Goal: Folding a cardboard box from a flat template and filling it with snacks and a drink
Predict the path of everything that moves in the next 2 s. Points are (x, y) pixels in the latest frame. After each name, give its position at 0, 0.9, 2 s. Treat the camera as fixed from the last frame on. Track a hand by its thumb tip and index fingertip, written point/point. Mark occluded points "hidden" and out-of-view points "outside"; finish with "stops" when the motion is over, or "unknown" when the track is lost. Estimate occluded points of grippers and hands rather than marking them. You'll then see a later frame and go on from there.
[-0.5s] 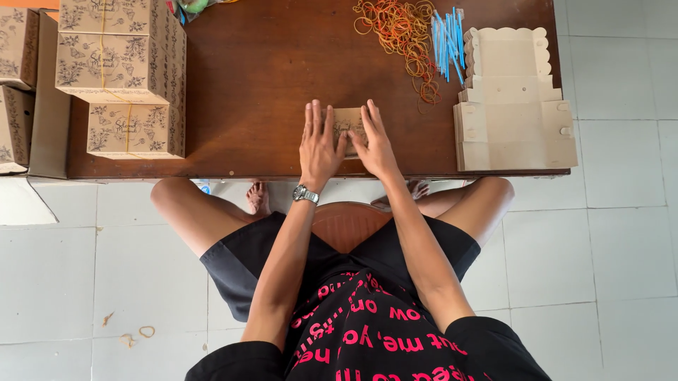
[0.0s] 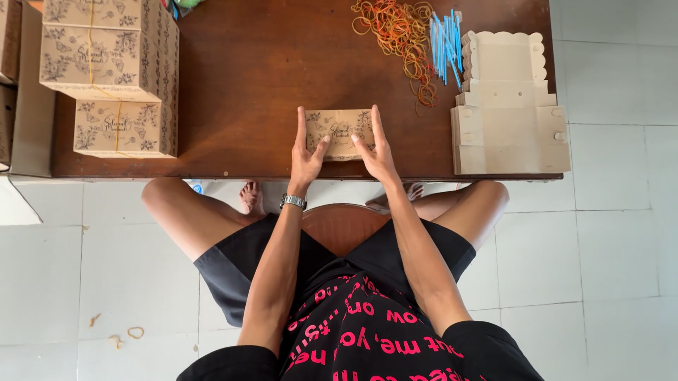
left hand: (329, 139)/(301, 106) (311, 135)/(300, 108) (310, 133)/(301, 108)
right hand: (353, 135)/(375, 105) (359, 138)/(375, 108) (419, 114)/(418, 114)

